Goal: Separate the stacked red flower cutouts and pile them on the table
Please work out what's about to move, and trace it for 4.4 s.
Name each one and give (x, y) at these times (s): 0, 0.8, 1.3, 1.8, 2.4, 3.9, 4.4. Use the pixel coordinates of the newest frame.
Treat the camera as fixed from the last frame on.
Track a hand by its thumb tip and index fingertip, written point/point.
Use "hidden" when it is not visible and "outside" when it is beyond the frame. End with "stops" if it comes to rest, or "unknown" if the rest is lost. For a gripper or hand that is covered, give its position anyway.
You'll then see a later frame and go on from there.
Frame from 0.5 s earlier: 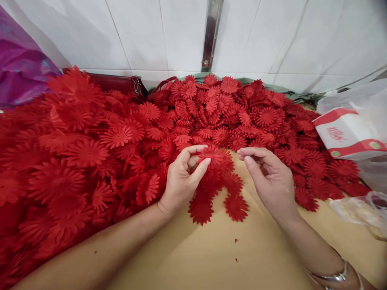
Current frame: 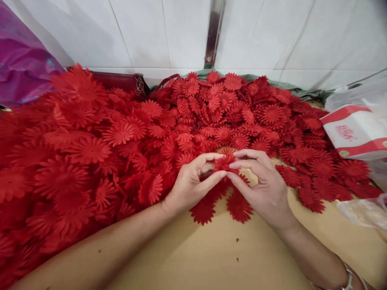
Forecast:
small stack of red flower cutouts: (225, 164) (223, 165) (221, 163) (209, 152) (225, 164) (214, 154) (226, 166)
red flower cutout: hidden hidden (250, 152) (240, 142) hidden hidden hidden
left hand: (225, 172)/(224, 161) (227, 174)/(225, 176) (224, 167)/(219, 166) (210, 152)/(206, 155) (230, 175)/(225, 177) (213, 157)/(212, 157) (227, 172)/(226, 167)
right hand: (231, 171)/(230, 167) (230, 173)/(229, 173) (252, 154)/(255, 152) (253, 154)/(249, 154) (230, 172)/(229, 172) (227, 174)/(227, 164) (231, 169)/(230, 170)

